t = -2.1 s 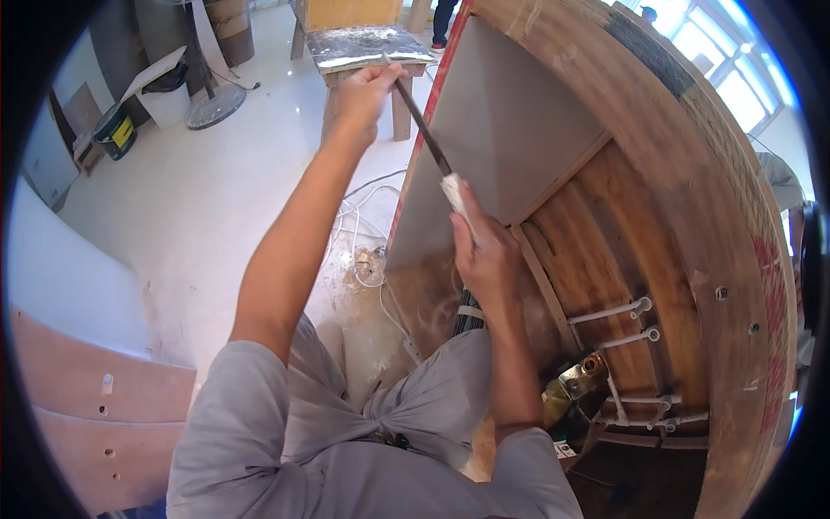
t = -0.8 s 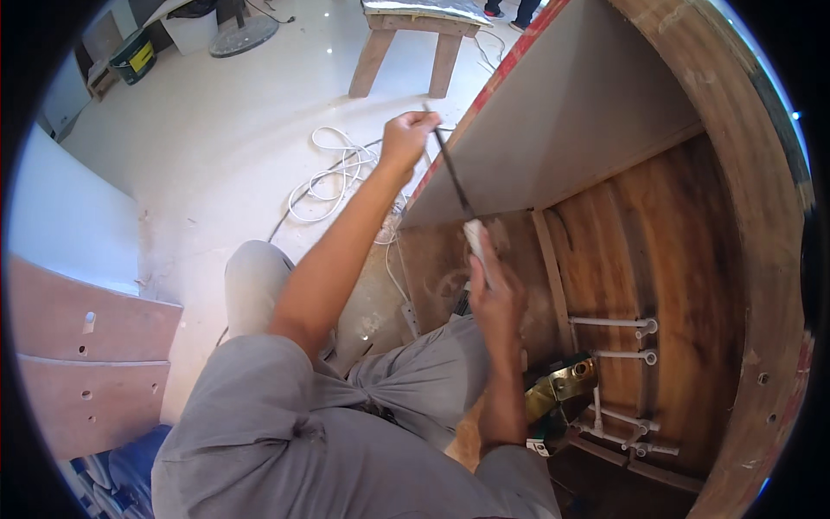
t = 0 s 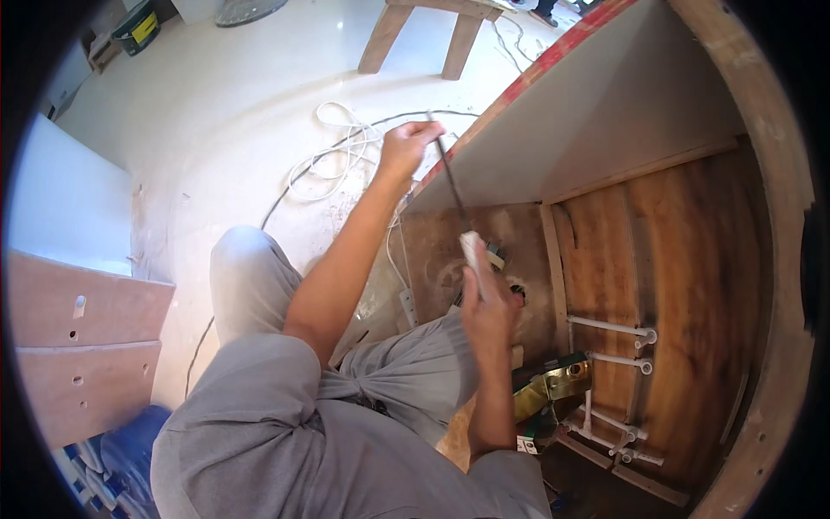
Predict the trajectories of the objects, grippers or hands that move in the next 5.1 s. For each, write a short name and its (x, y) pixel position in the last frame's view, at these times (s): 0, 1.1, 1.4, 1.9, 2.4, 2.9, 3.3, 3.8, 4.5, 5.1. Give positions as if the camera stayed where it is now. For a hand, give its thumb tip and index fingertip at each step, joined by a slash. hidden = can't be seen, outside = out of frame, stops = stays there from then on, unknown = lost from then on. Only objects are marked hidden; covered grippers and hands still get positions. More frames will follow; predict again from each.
metal file with white handle: (458, 201) (461, 217) (422, 207) (416, 231) (415, 247) (400, 239) (409, 253) (413, 252) (397, 253) (452, 375)
left hand: (437, 122)/(440, 129) (426, 143)/(428, 151) (406, 149)/(407, 156) (403, 176)/(403, 181) (398, 190)/(396, 197) (384, 189)/(383, 196) (388, 206)/(394, 214) (393, 195)/(397, 209) (379, 189)/(375, 196) (448, 73)/(450, 83)
right hand: (467, 267)/(480, 238) (472, 270)/(481, 238) (436, 250)/(442, 225) (421, 273)/(428, 250) (416, 270)/(422, 248) (406, 265)/(410, 244) (414, 281)/(419, 259) (415, 285)/(423, 263) (424, 294)/(428, 274) (449, 393)/(447, 394)

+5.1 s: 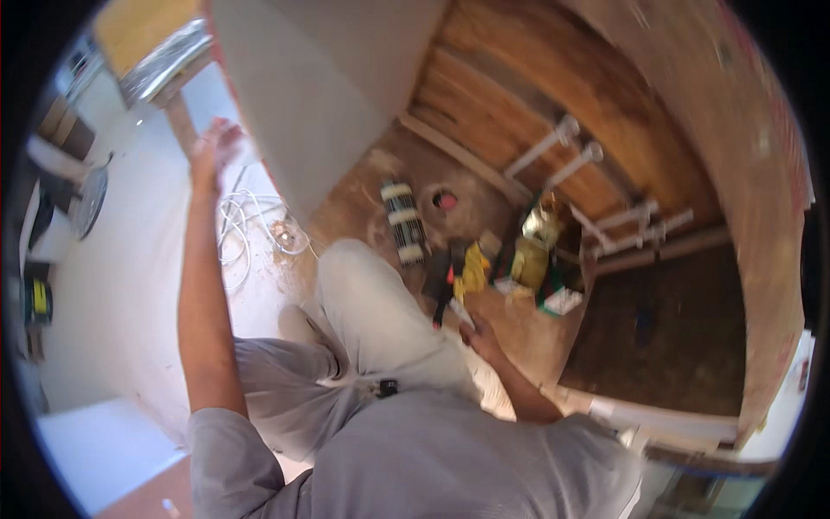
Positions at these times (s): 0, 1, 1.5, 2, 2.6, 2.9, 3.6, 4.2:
yellow cloth: (473, 269) (474, 263) (367, 118) (257, 122) outside (193, 20) (266, 194) (273, 262)
left hand: (221, 117)/(233, 120) (256, 102)/(245, 91) (192, 107)/(202, 106) (154, 143)/(164, 140) (175, 133)/(188, 131) (178, 135)/(191, 134) (147, 147)/(169, 144) (181, 151)/(187, 153)
right hand: (459, 318)/(461, 320) (470, 282)/(477, 260) (378, 127)/(388, 99) (249, 142)/(250, 105) (197, 45)/outside (191, 46)/outside (275, 190)/(297, 185) (291, 246)/(288, 249)

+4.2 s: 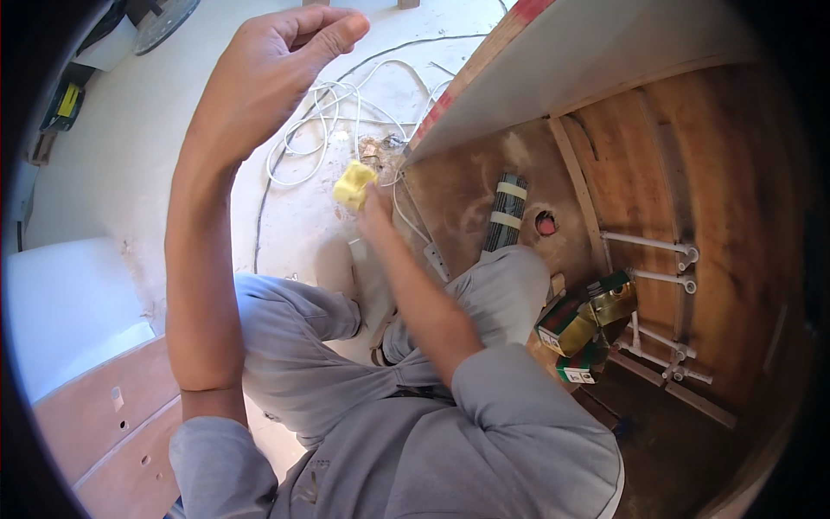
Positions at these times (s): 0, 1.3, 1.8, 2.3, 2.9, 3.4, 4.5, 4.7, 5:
yellow cloth: (354, 183) (454, 169) (390, 190) (411, 151) (598, 35) (615, 200) hidden hidden hidden
left hand: (382, 16)/(369, 21) (354, 16)/(347, 26) (386, 30)/(375, 36) (391, 27)/(376, 28) (352, 8)/(347, 14) (364, 13)/(353, 21) (394, 79)/(390, 67) (391, 86)/(387, 73) (395, 90)/(385, 77)
right hand: (381, 175)/(374, 174) (473, 161)/(480, 155) (377, 193)/(377, 182) (425, 162)/(422, 157) (518, 73)/(526, 37) (600, 229)/(599, 218) (480, 301)/(494, 271) (486, 303)/(491, 274) (477, 307)/(486, 279)

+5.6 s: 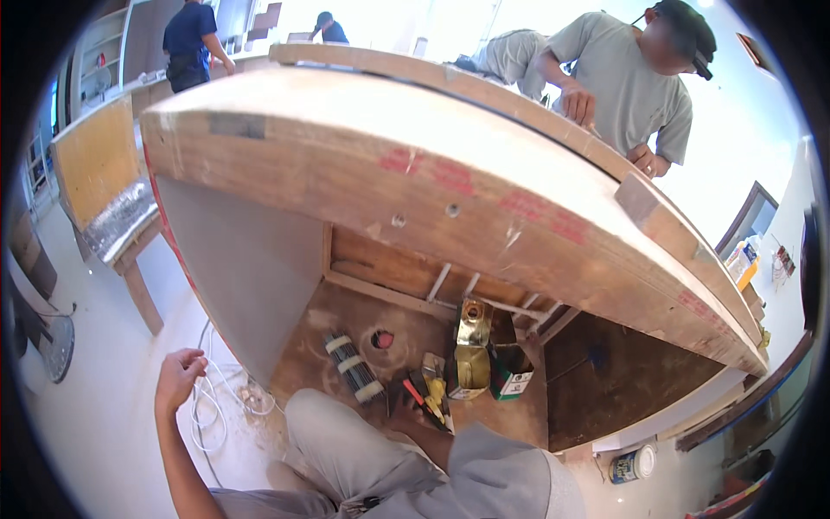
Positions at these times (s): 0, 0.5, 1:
dark sanding block: (396, 400) (399, 376) hidden
left hand: (200, 358)/(199, 353) (237, 358)/(241, 352) (181, 362)/(197, 346)
right hand: (375, 415)/(402, 388) (400, 379)/(396, 374) (142, 385)/(132, 333)

